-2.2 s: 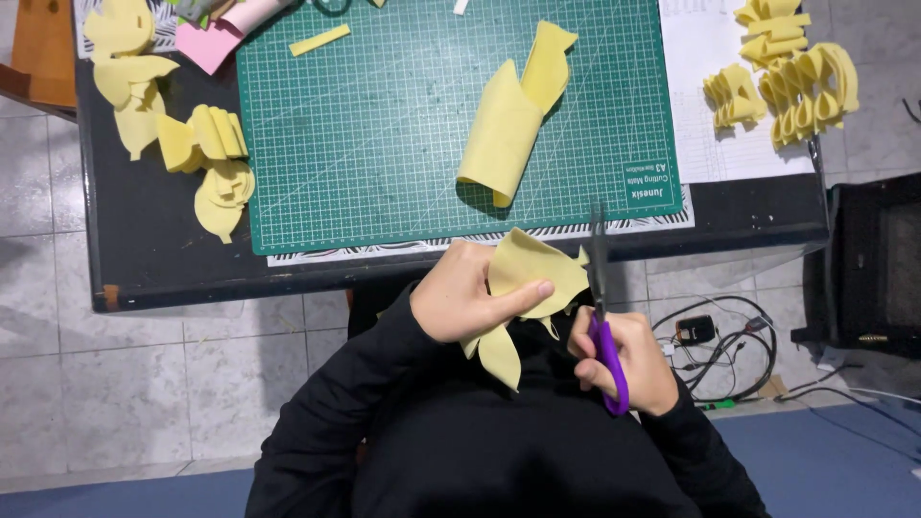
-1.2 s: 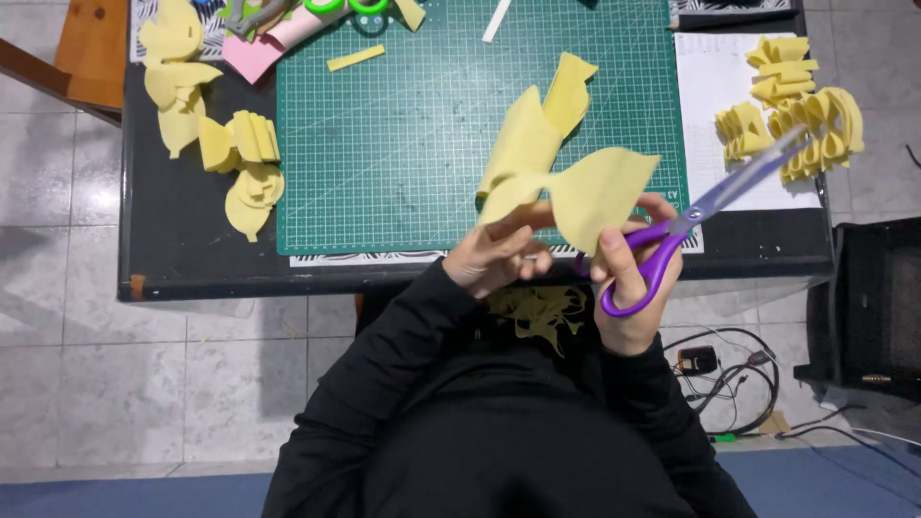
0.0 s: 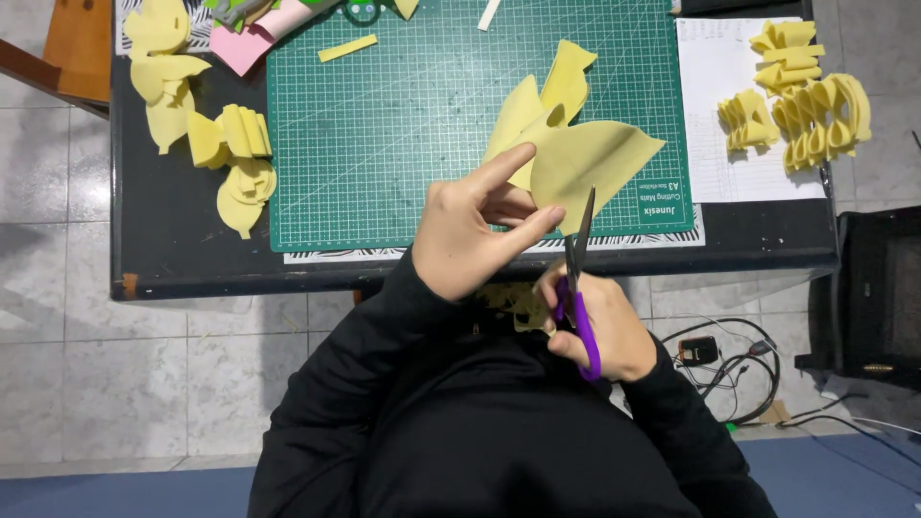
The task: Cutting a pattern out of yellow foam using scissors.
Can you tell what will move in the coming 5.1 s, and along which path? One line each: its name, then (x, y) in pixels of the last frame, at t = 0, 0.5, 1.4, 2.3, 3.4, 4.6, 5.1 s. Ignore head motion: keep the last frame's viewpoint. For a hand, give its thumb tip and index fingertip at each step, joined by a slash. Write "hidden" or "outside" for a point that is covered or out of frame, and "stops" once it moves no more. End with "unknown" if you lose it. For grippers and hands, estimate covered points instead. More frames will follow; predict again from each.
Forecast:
yellow foam flower cutout: (578, 165) (578, 167) (550, 155) (554, 161) (549, 163) (550, 181) (550, 181)
left hand: (549, 215)/(530, 147) (552, 217)/(533, 147) (566, 213)/(551, 204) (573, 214)/(558, 205) (570, 217)/(554, 212) (582, 232)/(558, 195) (571, 226)/(543, 137)
right hand: (542, 358)/(547, 311) (540, 340)/(555, 310) (538, 346)/(548, 317) (548, 332)/(538, 310) (549, 341)/(551, 323) (565, 345)/(574, 322) (564, 349)/(585, 328)

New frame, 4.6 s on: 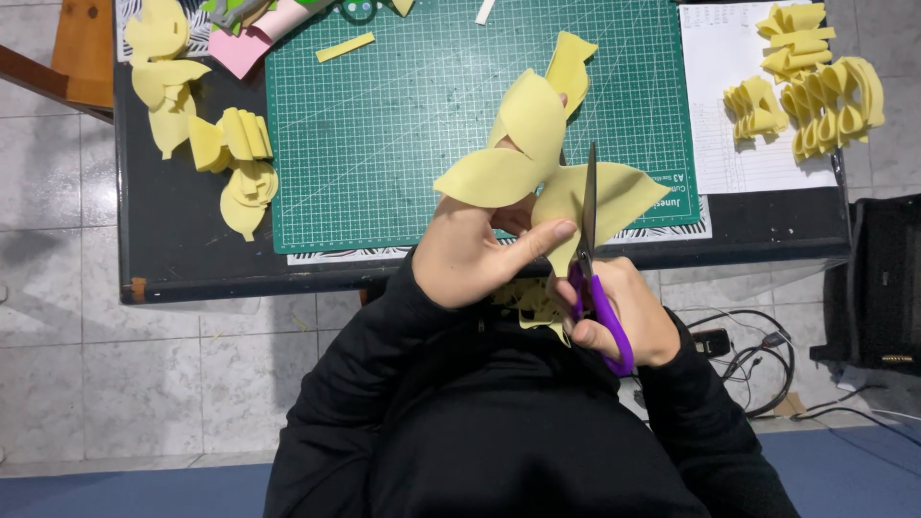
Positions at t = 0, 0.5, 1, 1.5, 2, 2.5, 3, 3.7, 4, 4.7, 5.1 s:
purple-handled scissors: (587, 269) (593, 274) (591, 272) (595, 271) (594, 268) (593, 264) (596, 278) (645, 214) (725, 203) (687, 191) (659, 223)
yellow foam flower cutout: (547, 176) (548, 176) (548, 182) (550, 182) (556, 184) (555, 180) (522, 161) (518, 233) (568, 242) (576, 234) (557, 198)
left hand: (580, 227)/(555, 190) (569, 221)/(539, 131) (571, 229)/(557, 171) (567, 228)/(558, 132) (566, 227)/(568, 122) (566, 227)/(565, 122) (541, 208)/(542, 153) (567, 265)/(517, 211) (362, 269)/(519, 210) (554, 240)/(553, 216) (554, 215)/(544, 224)
right hand: (567, 342)/(577, 318) (566, 345)/(588, 324) (573, 342)/(588, 312) (573, 343)/(596, 317) (572, 338)/(590, 308) (567, 334)/(594, 308) (578, 358)/(596, 309) (591, 251)/(586, 243) (661, 253)/(659, 245) (619, 234)/(620, 231) (594, 245)/(602, 242)

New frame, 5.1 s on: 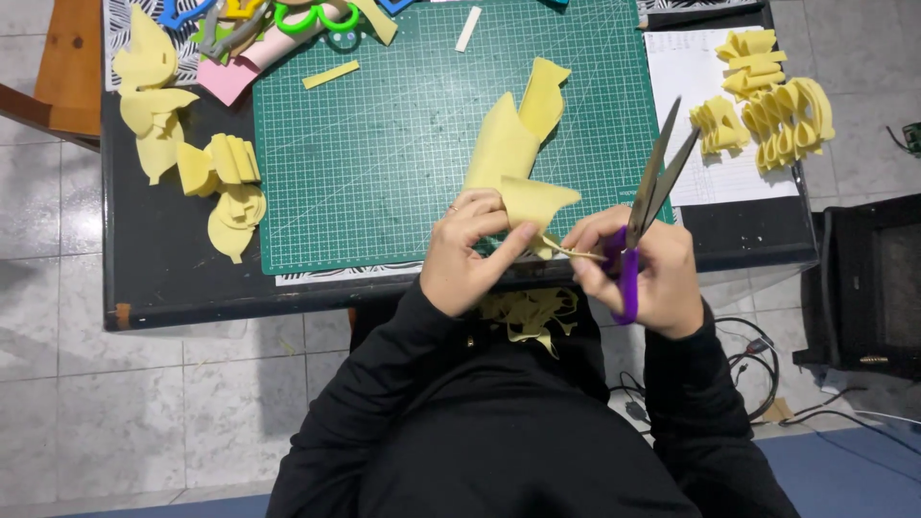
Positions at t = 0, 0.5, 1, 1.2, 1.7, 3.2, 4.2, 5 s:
purple-handled scissors: (633, 235) (573, 263) (659, 252) (627, 283) (584, 274) (592, 263) (590, 270) (590, 276)
yellow foam flower cutout: (538, 213) (532, 203) (545, 208) (539, 208) (569, 231) (580, 241) (575, 244) (570, 256)
left hand: (535, 229)/(527, 238) (534, 230)/(538, 232) (553, 221)/(557, 214) (537, 214)/(543, 204) (565, 227)/(555, 196) (577, 239)/(567, 216) (576, 228)/(576, 236) (575, 231)/(571, 253)
right hand: (574, 256)/(582, 253) (519, 280)/(542, 265) (593, 279)/(592, 277) (595, 334)/(591, 318) (556, 333)/(558, 315) (547, 321)/(555, 320) (555, 331)/(560, 348) (566, 335)/(567, 341)

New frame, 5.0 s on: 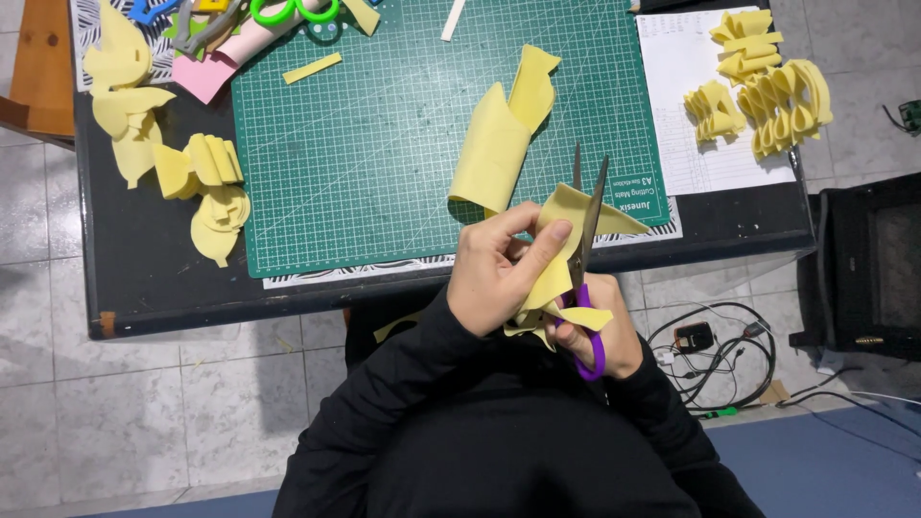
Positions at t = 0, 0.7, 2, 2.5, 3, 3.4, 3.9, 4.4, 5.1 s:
purple-handled scissors: (580, 270) (577, 273) (584, 276) (585, 276) (583, 273) (580, 275) (588, 291) (609, 312) (586, 258)
yellow foam flower cutout: (558, 252) (551, 266) (541, 285) (542, 291) (546, 295) (542, 295) (498, 308) (488, 340) (481, 305)
left hand: (562, 225)/(559, 249) (562, 221)/(562, 246) (559, 224)/(567, 247) (565, 231)/(567, 256) (570, 238)/(573, 264) (567, 237)/(573, 257) (544, 261)/(537, 275) (532, 307)/(528, 312) (477, 251)/(475, 250)
right hand: (556, 334)/(558, 337) (556, 336)/(552, 333) (568, 342)/(578, 326) (568, 341)/(582, 324) (553, 334)/(564, 323) (549, 334)/(562, 321) (582, 366)/(604, 329) (598, 378)/(631, 357) (515, 283)/(557, 287)

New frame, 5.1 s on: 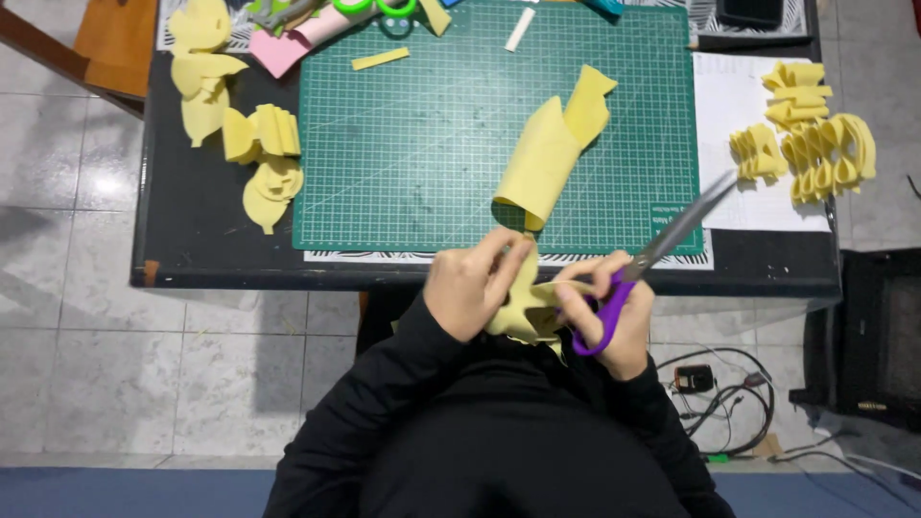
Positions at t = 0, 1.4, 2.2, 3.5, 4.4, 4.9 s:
purple-handled scissors: (632, 272) (705, 255) (685, 258) (701, 246) (631, 304) (631, 308)
yellow foam flower cutout: (521, 302) (215, 40) stops
curled yellow foam sheet: (550, 150) (550, 150) (567, 159) (573, 176) (579, 180) (581, 183)
left hand: (527, 249)/(524, 248) (386, 86)/(368, 46) (589, 139)/(570, 129) (607, 242)/(589, 188) (612, 258)/(582, 193) (610, 263)/(591, 202)
right hand: (557, 286)/(598, 297) (638, 274)/(669, 272) (618, 285)/(650, 282) (627, 264)/(657, 264) (609, 372)/(617, 342) (600, 376)/(617, 352)

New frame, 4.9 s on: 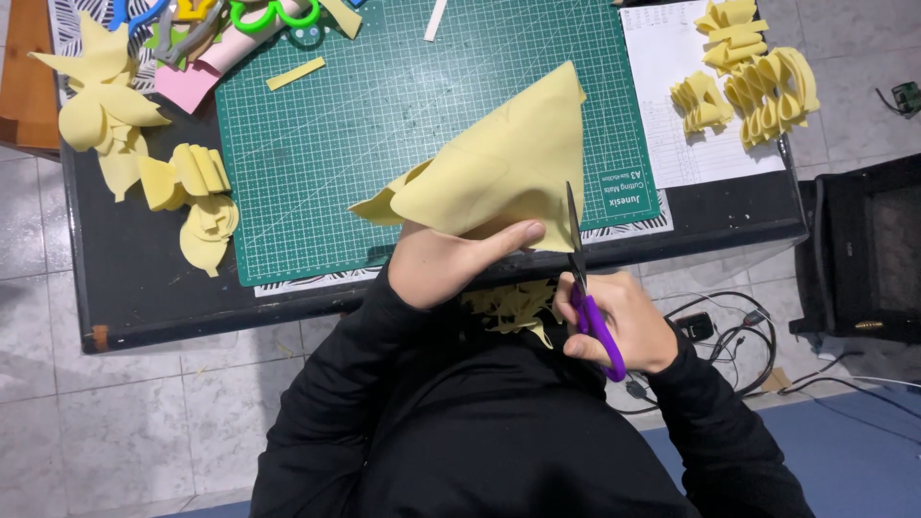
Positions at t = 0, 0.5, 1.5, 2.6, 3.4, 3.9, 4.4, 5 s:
curled yellow foam sheet: (499, 168) (508, 169) (516, 176) (523, 176) (524, 174) (528, 170) (533, 177) (540, 184)
left hand: (542, 245)/(517, 185) (552, 247)/(526, 187) (556, 272)/(539, 207) (544, 258)/(536, 204) (546, 257)/(530, 194) (546, 250)/(539, 185) (553, 251)/(544, 183) (551, 260)/(548, 197)
right hand: (559, 357)/(578, 327) (560, 350)/(569, 321) (579, 356)/(557, 316) (584, 360)/(573, 326) (584, 359)/(585, 331) (589, 362)/(597, 330) (584, 354)/(603, 326) (587, 360)/(606, 327)

